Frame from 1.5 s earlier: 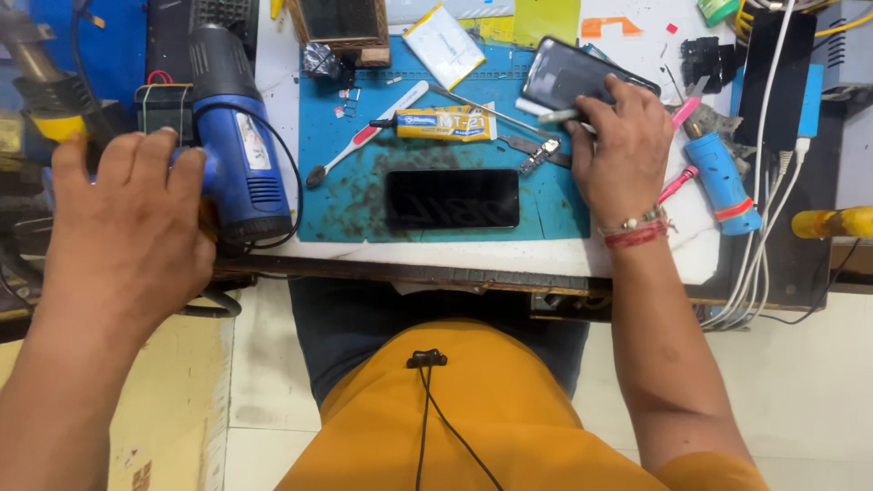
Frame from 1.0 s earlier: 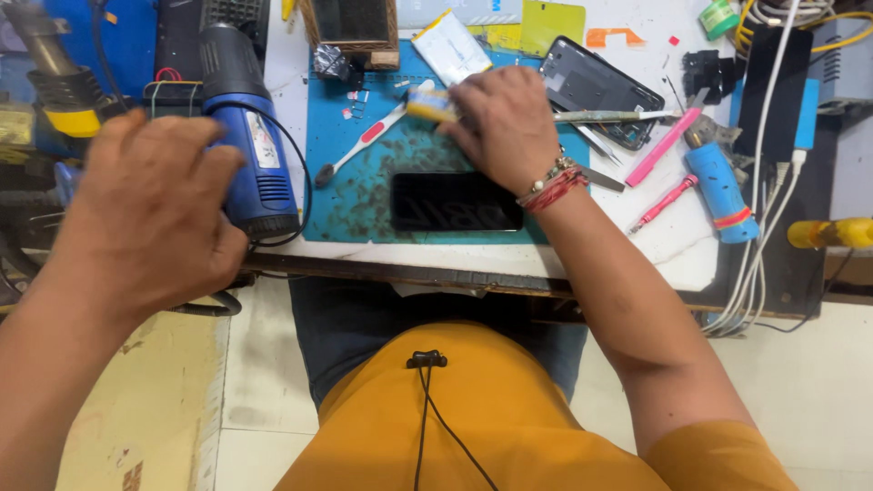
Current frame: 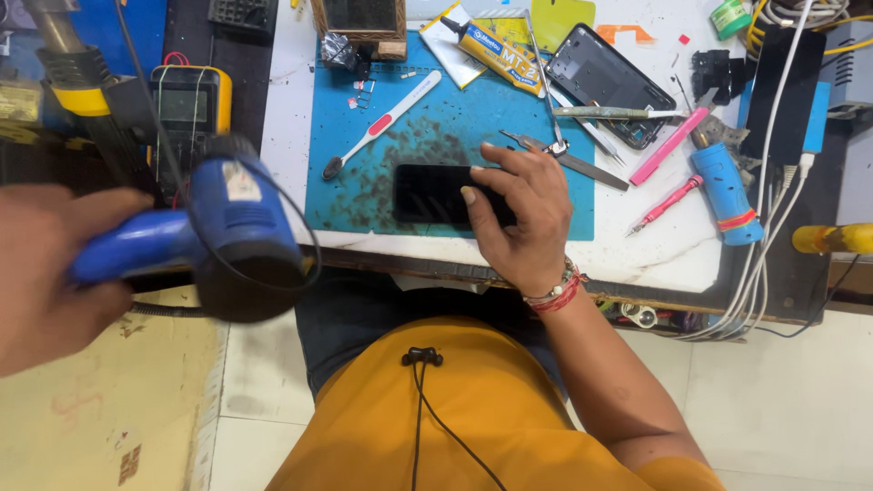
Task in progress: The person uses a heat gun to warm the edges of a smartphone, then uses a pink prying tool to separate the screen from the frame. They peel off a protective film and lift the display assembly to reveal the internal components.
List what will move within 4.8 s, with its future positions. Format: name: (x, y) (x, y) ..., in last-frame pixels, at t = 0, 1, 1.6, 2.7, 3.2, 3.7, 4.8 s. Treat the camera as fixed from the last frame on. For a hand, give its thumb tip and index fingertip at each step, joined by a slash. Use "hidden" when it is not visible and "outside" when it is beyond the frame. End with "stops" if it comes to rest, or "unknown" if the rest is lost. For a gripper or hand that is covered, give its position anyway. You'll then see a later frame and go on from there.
blue heat gun: (225, 225) (312, 375) (309, 423) (211, 273) (192, 276) (197, 268) (122, 389)
thick black hose: (118, 302) (118, 302) (118, 302) (118, 302) (118, 302) (119, 336) (39, 423)
left hand: (108, 293)/(142, 211) (225, 443)/(243, 363) (253, 459)/(273, 386) (118, 322)/(154, 295) (138, 316)/(161, 301) (119, 339)/(153, 322) (133, 435)/(84, 408)
right hand: (468, 190)/(477, 172) (376, 388)/(352, 332) (354, 434)/(297, 365) (240, 344)/(250, 228) (219, 346)/(226, 225) (223, 337)/(228, 223) (210, 352)/(182, 337)

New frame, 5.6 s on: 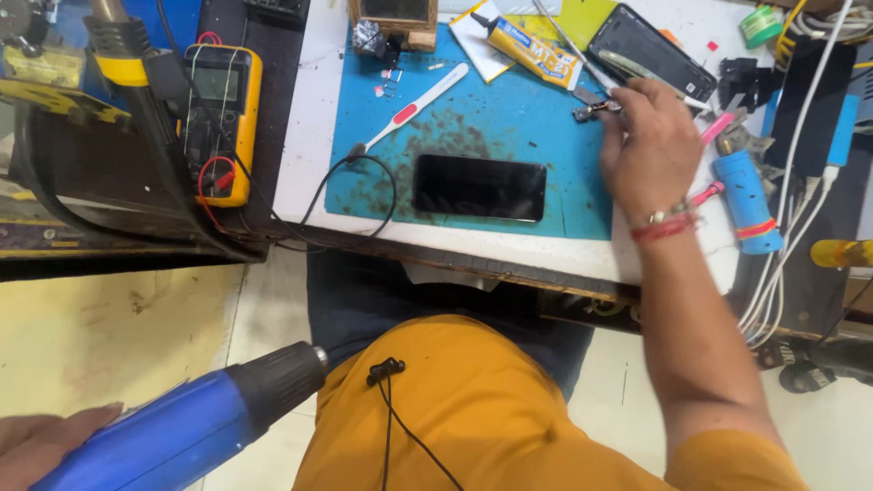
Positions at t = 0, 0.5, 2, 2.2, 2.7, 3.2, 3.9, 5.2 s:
blue heat gun: (177, 430) (306, 347) (581, 180) (592, 182) (639, 178) (650, 177) (650, 141) (419, 162)
black smartphone: (480, 188) (480, 188) (480, 188) (480, 188) (501, 191) (512, 201) (545, 181) (545, 181)
white and red toothbrush: (406, 115) (406, 115) (415, 104) (374, 87) (388, 84) stops
flat grey metal tweezers: (589, 97) (640, 116) stops
left hand: (171, 456)/(151, 368) (314, 415)/(290, 264) (400, 195)/(389, 158) (375, 164)/(357, 130) (489, 235)/(483, 163) (470, 219)/(449, 128) (428, 178)/(428, 145) (391, 155)/(405, 137)
right hand: (603, 116)/(609, 99) (338, 371)/(336, 256) (542, 216)/(651, 142) (553, 215)/(659, 142) (608, 207)/(741, 156) (613, 200)/(757, 164) (616, 167)/(734, 133) (414, 208)/(474, 96)

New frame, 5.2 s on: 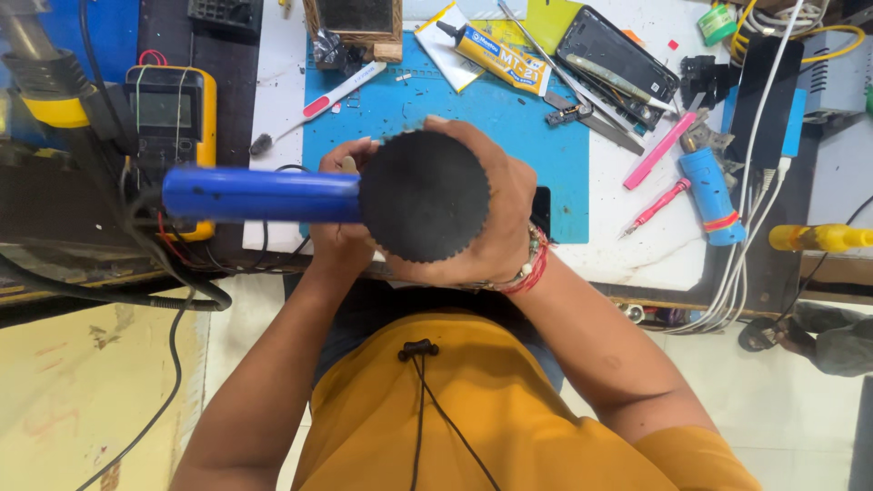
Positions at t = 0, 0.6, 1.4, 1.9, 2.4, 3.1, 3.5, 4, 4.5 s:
blue heat gun: (382, 195) (579, 247) (593, 248) (631, 240) (618, 165) (605, 142) (499, 130) (401, 140) (393, 248)
left hand: (354, 169)/(368, 146) (362, 165)/(379, 146) (395, 169)/(394, 145) (508, 165)/(510, 148) (331, 325)/(329, 328) (401, 270)/(399, 271) (380, 165)/(402, 150) (353, 168)/(370, 157) (341, 151)/(379, 139)
right hand: (382, 241)/(437, 121) (547, 281)/(629, 198) (558, 279)/(671, 198) (598, 264)/(714, 197) (581, 200)/(705, 135) (570, 176)/(706, 140) (476, 180)/(566, 91) (394, 189)/(469, 64) (405, 281)/(452, 167)

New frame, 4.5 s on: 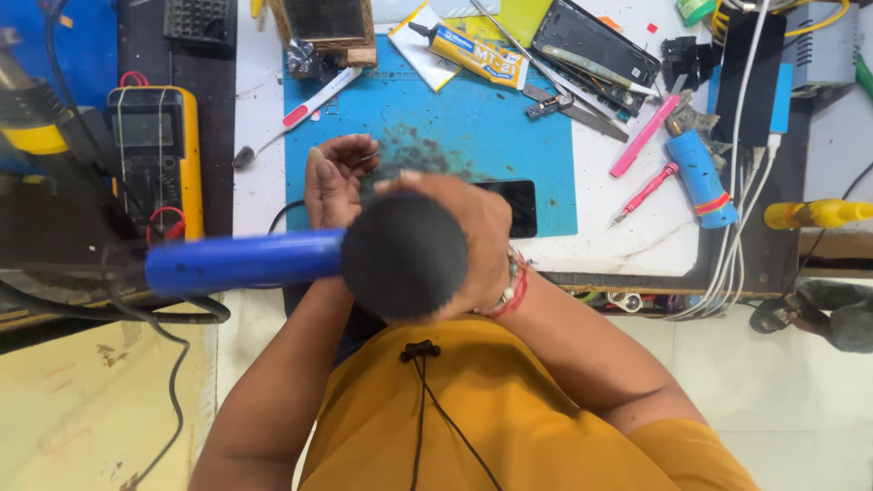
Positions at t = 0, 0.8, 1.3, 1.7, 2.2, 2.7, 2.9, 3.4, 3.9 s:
blue heat gun: (362, 256) (472, 266) (607, 245) (449, 273) (614, 202) (602, 166) (605, 150) (604, 123) (596, 98)
left hand: (313, 157)/(353, 141) (344, 158)/(379, 150) (341, 161)/(372, 151) (340, 159)/(373, 151) (350, 164)/(378, 151) (334, 165)/(339, 156) (327, 149)/(326, 143) (363, 162)/(374, 155) (363, 164)/(376, 158)
right hand: (380, 287)/(413, 171) (461, 308)/(542, 206) (563, 278)/(685, 198) (439, 316)/(525, 222) (582, 228)/(706, 169) (567, 199)/(708, 146) (570, 178)/(693, 116) (573, 160)/(684, 116) (563, 132)/(676, 72)

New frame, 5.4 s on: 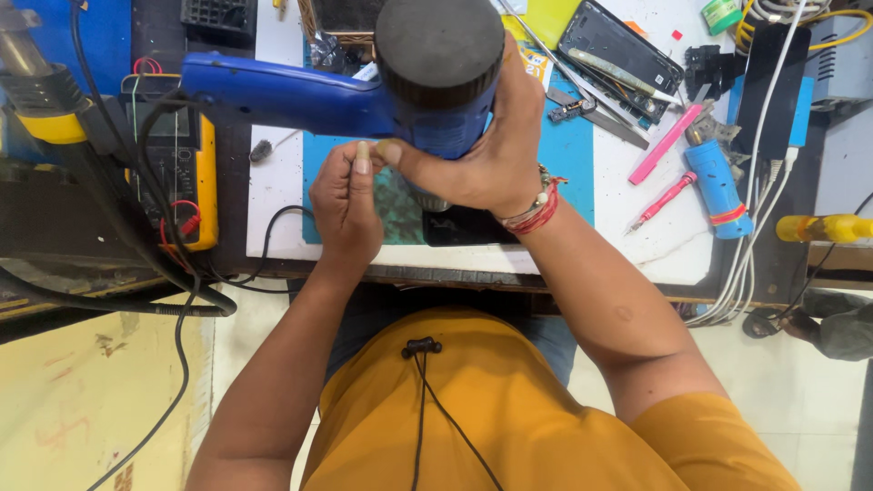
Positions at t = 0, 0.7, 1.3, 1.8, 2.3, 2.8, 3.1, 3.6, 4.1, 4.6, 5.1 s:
blue heat gun: (402, 95) (363, 178) (446, 256) (576, 255) (551, 254) (639, 161) (633, 146) (614, 212) (433, 254) (475, 137) (644, 127)
left hand: (361, 156)/(383, 156) (364, 175)/(361, 149) (338, 145)/(362, 142) (349, 146)/(372, 147) (347, 147)/(370, 146) (363, 152)/(384, 150) (365, 152)/(383, 151) (363, 153)/(383, 150) (364, 151)/(382, 151) (355, 156)/(376, 158) (361, 155)/(384, 153)
right hand: (387, 146)/(447, 28) (372, 222)/(407, 91) (436, 291)/(505, 176) (536, 291)/(644, 207) (513, 294)/(614, 199) (589, 188)/(731, 136) (583, 177)/(729, 122) (580, 245)/(693, 162) (425, 288)/(483, 169) (449, 187)/(539, 91) (601, 163)/(727, 115)

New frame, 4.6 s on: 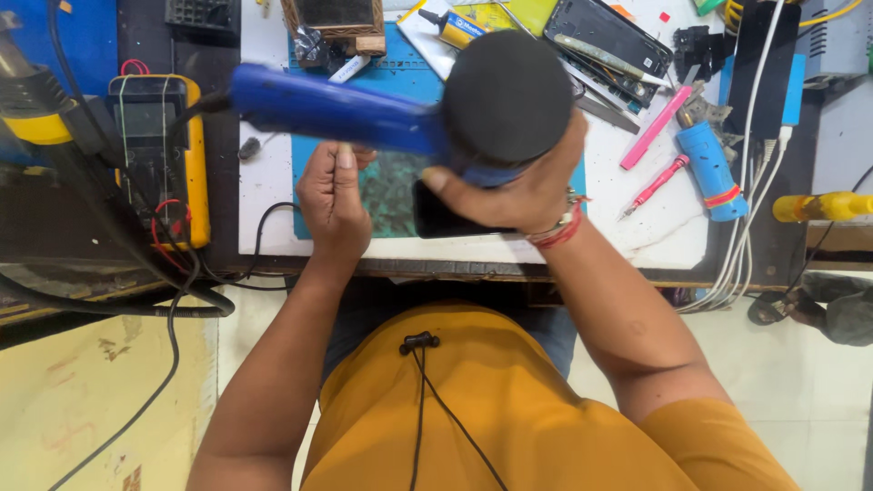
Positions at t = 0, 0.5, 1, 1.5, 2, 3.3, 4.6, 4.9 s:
blue heat gun: (453, 125) (622, 109) (607, 173) (393, 283) (254, 166) (205, 136) stops
black smartphone: (450, 218) (450, 218) (450, 218) (450, 218) (450, 218) (450, 218) (490, 195) (490, 195)
pink blade prying tool: (656, 127) (656, 127) (656, 127) (656, 127) (656, 127) (664, 101) (597, 203) (585, 213)
left hand: (345, 153)/(366, 154) (350, 152)/(374, 149) (402, 185)/(400, 175) (375, 305)/(370, 233) (187, 229)/(166, 189) (403, 232)/(392, 167) (485, 241)/(466, 156) (486, 240)/(465, 157)
right hand: (436, 179)/(518, 78) (589, 149)/(714, 94) (574, 214)/(706, 154) (422, 278)/(446, 217) (424, 310)/(465, 244) (645, 132)/(645, 117) (544, 186)/(546, 178) (540, 187)/(544, 182)

